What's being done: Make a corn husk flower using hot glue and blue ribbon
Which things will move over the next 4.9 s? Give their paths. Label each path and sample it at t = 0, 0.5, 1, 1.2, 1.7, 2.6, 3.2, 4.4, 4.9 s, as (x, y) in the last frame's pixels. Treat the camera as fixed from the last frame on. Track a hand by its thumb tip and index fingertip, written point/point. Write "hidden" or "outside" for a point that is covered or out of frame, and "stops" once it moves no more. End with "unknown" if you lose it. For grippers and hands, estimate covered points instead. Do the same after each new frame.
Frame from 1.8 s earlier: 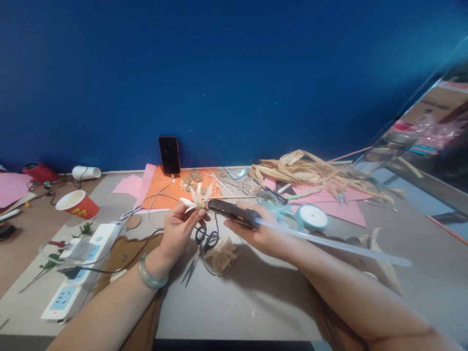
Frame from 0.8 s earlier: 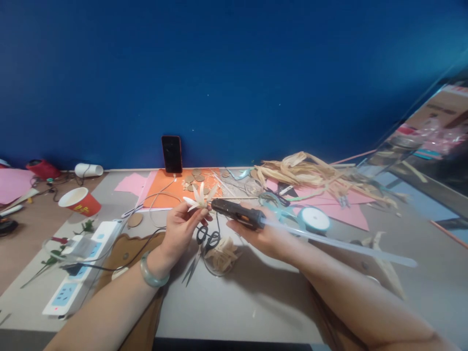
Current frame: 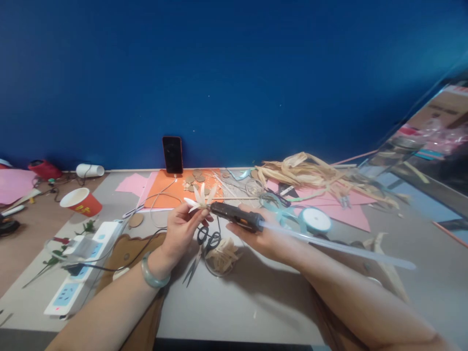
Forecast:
corn husk flower: (202, 200) (202, 199) (202, 200) (201, 200) (197, 195) (208, 205) (218, 219) (220, 228) (220, 228)
black hot glue gun: (238, 216) (240, 215) (240, 214) (238, 216) (267, 187) (251, 203) stops
left hand: (208, 209)/(206, 212) (208, 209)/(206, 212) (209, 209)/(207, 213) (207, 210)/(206, 213) (204, 207)/(203, 206) (213, 214)/(212, 216) (223, 229)/(219, 230) (212, 231)/(217, 231) (212, 230)/(216, 230)
right hand: (230, 222)/(233, 225) (231, 222)/(233, 224) (231, 220)/(233, 221) (230, 222)/(239, 226) (250, 195)/(255, 193) (228, 217)/(221, 210) (229, 217)/(229, 223) (231, 222)/(230, 230) (233, 224)/(231, 231)

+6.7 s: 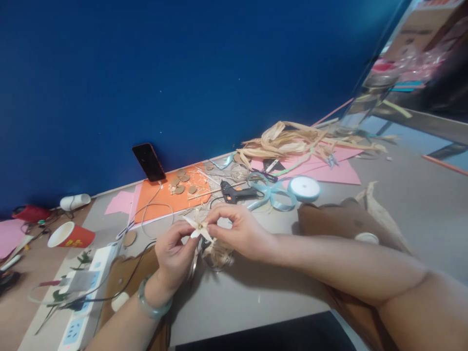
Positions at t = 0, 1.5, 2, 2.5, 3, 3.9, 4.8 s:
corn husk flower: (199, 228) (198, 225) (197, 224) (198, 221) (189, 215) (201, 225) (202, 224)
left hand: (197, 233)/(198, 232) (195, 231)/(197, 232) (195, 229)/(196, 231) (196, 229)/(196, 227) (199, 222)/(197, 216) (203, 231)/(202, 228) (203, 231)/(203, 230)

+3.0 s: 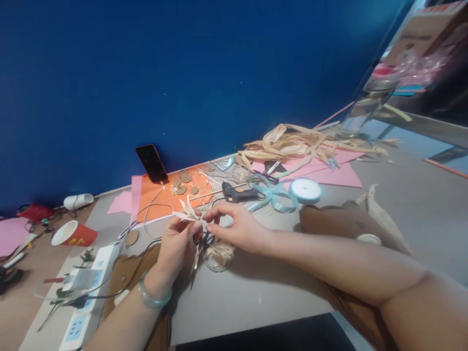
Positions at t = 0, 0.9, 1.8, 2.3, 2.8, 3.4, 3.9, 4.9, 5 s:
corn husk flower: (192, 214) (204, 224) (204, 223) (201, 216) (194, 213) (197, 218) stops
left hand: (201, 221)/(200, 216) (205, 230)/(204, 228) (205, 231)/(205, 229) (204, 226)/(204, 229) (194, 218)/(193, 222) (195, 222)/(195, 220) (197, 222)/(196, 225) (199, 225)/(201, 223) (198, 225)/(200, 224)
right hand: (207, 226)/(205, 223) (206, 227)/(206, 230) (205, 230)/(207, 234) (206, 224)/(209, 228) (217, 218)/(217, 213) (211, 239)/(196, 228) (214, 231)/(197, 217) (217, 227)/(195, 217) (217, 224)/(195, 214)

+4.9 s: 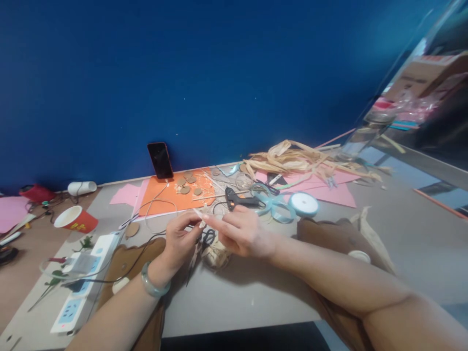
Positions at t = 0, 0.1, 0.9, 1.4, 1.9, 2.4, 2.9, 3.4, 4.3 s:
corn husk flower: (203, 217) (202, 217) (205, 218) (205, 217) (194, 207) (186, 196) stops
light blue ribbon strip: (272, 206) (272, 206) (272, 206) (272, 206) (272, 206) (272, 206) (226, 186) (264, 201) (286, 160)
left hand: (204, 223)/(205, 221) (203, 223)/(204, 222) (204, 225)/(206, 224) (201, 223)/(202, 223) (199, 214)/(196, 215) (194, 206)/(190, 208) stops
right hand: (221, 226)/(204, 214) (222, 224)/(204, 212) (222, 223)/(207, 212) (217, 239)/(200, 225) (227, 221)/(217, 208) (224, 200)/(226, 204) (219, 191)/(235, 207) (253, 214)/(258, 218) (281, 157)/(289, 158)

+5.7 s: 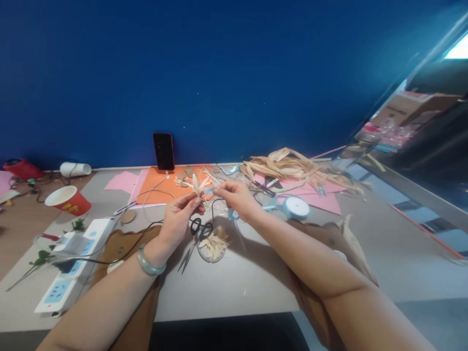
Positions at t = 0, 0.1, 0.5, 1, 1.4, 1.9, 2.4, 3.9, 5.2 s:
corn husk flower: (198, 186) (197, 187) (195, 185) (193, 185) (192, 185) (185, 181) (184, 180) (208, 192) (213, 193)
light blue ribbon strip: (219, 193) (218, 192) (225, 200) (218, 196) (211, 194) (207, 198) (216, 198) (209, 205) (208, 204)
left hand: (202, 198)/(203, 197) (201, 198)/(201, 197) (199, 197)/(196, 196) (198, 197)/(195, 197) (200, 194)/(193, 197) (191, 191)/(186, 194) (190, 192)/(185, 194) (211, 205)/(207, 211) (209, 203)/(204, 202)
right hand: (212, 189)/(218, 195) (213, 189)/(218, 196) (218, 189)/(220, 197) (215, 190)/(214, 199) (217, 198)/(213, 199) (218, 206)/(210, 206) (229, 197)/(229, 186) (213, 198)/(210, 202) (209, 205)/(209, 201)

